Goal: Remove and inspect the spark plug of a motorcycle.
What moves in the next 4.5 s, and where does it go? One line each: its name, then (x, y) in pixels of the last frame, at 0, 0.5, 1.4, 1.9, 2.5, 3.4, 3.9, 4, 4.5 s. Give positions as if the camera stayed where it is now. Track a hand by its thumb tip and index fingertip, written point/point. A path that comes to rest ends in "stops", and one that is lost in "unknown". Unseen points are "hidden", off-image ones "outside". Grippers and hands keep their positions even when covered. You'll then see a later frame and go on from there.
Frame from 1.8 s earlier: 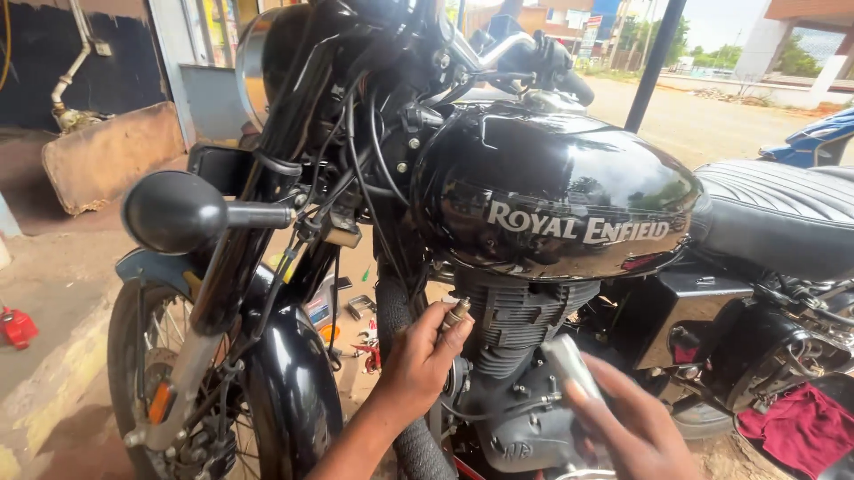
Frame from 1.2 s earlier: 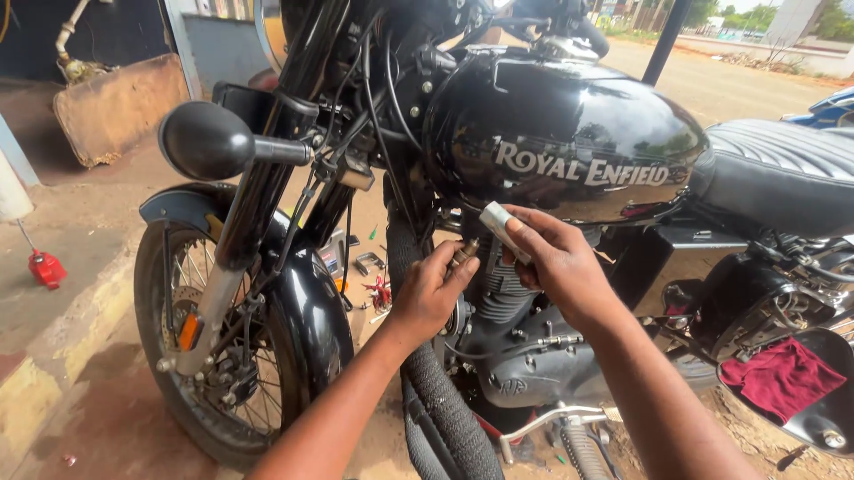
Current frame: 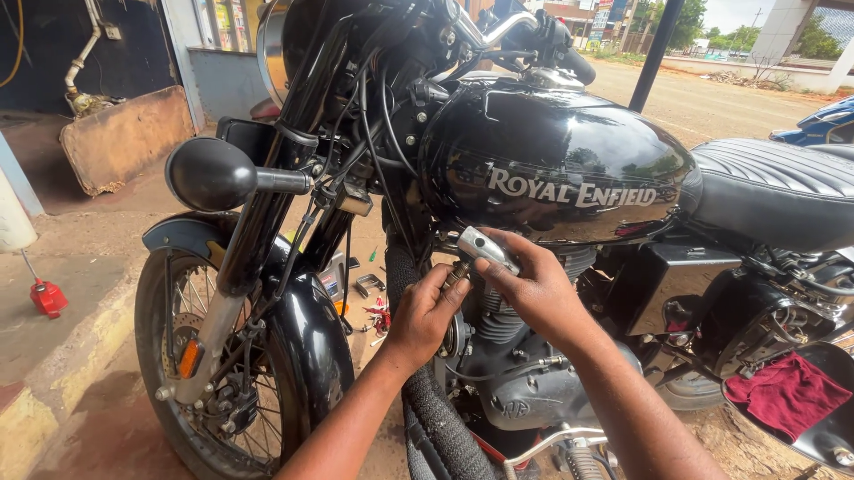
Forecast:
silver tubular spark plug socket: (487, 251) (485, 254) (479, 256) (484, 252) (502, 241) (479, 259) (499, 259) (498, 259) (493, 262)
right hand: (479, 262)/(478, 232) (491, 256)/(488, 231) (487, 255)/(481, 233) (493, 250)/(480, 234) (498, 247)/(491, 227) (493, 254)/(484, 232) (508, 255)/(495, 240) (505, 255)/(493, 240) (499, 258)/(486, 244)

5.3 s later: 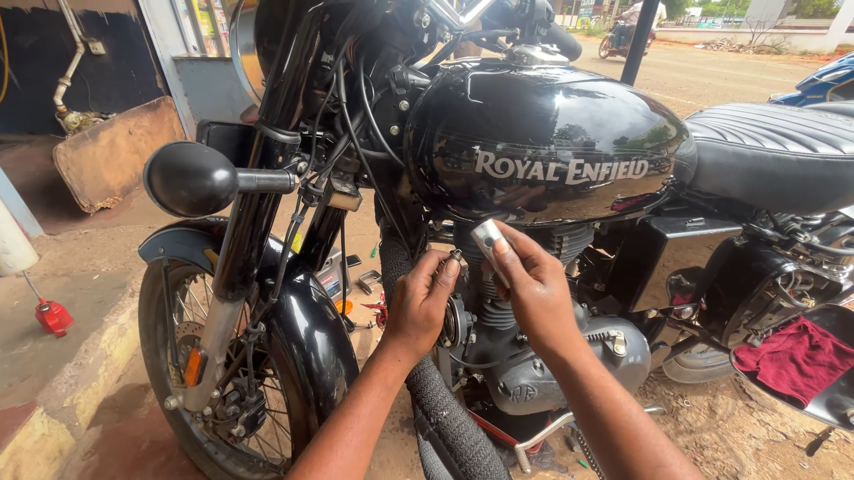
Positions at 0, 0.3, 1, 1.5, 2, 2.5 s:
spark plug: (451, 260) (445, 260) (428, 265) (433, 266) stops
silver tubular spark plug socket: (491, 244) (482, 245) (447, 227) (456, 211) (467, 233) (454, 237)
left hand: (454, 261)/(459, 270) (439, 255)/(456, 275) (415, 253)/(436, 266) (421, 253)/(442, 270) stops
right hand: (501, 243)/(490, 224) (492, 246)/(482, 228) (453, 225)/(447, 212) (459, 217)/(454, 201) (474, 231)/(465, 218) (462, 236)/(453, 223)

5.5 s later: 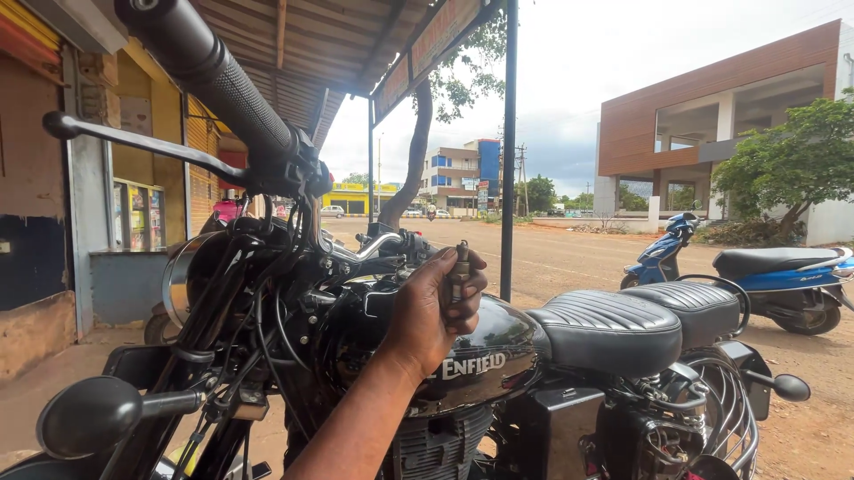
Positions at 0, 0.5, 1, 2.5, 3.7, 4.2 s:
spark plug: (459, 271) (471, 270) (467, 463) outside outside outside
silver tubular spark plug socket: hidden hidden outside outside (381, 477) (372, 479)
left hand: (453, 253)/(476, 267) (470, 256)/(485, 263) (471, 468)/(474, 472) outside outside outside

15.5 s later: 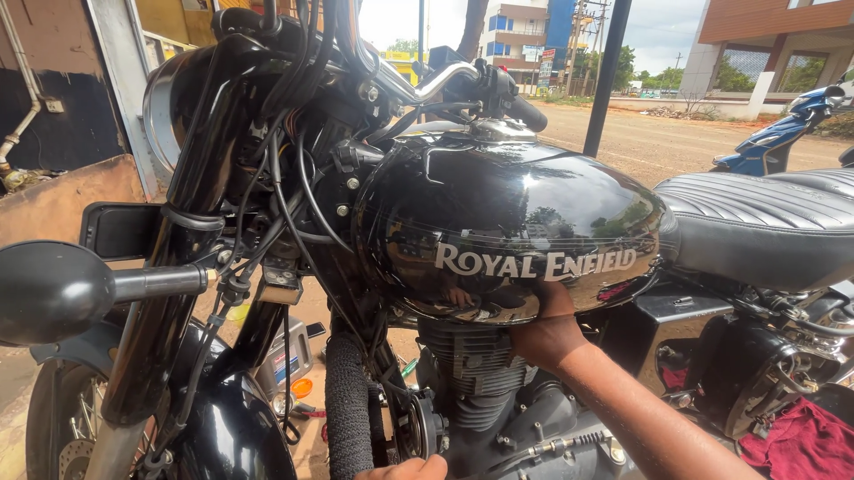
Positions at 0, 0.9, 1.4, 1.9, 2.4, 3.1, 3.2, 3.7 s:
right hand: (492, 318)/(491, 289) (488, 326)/(494, 286) (492, 331)/(500, 286) (501, 334)/(508, 279) (499, 331)/(510, 277) (496, 324)/(499, 284) (497, 323)/(501, 285) (500, 326)/(510, 282)

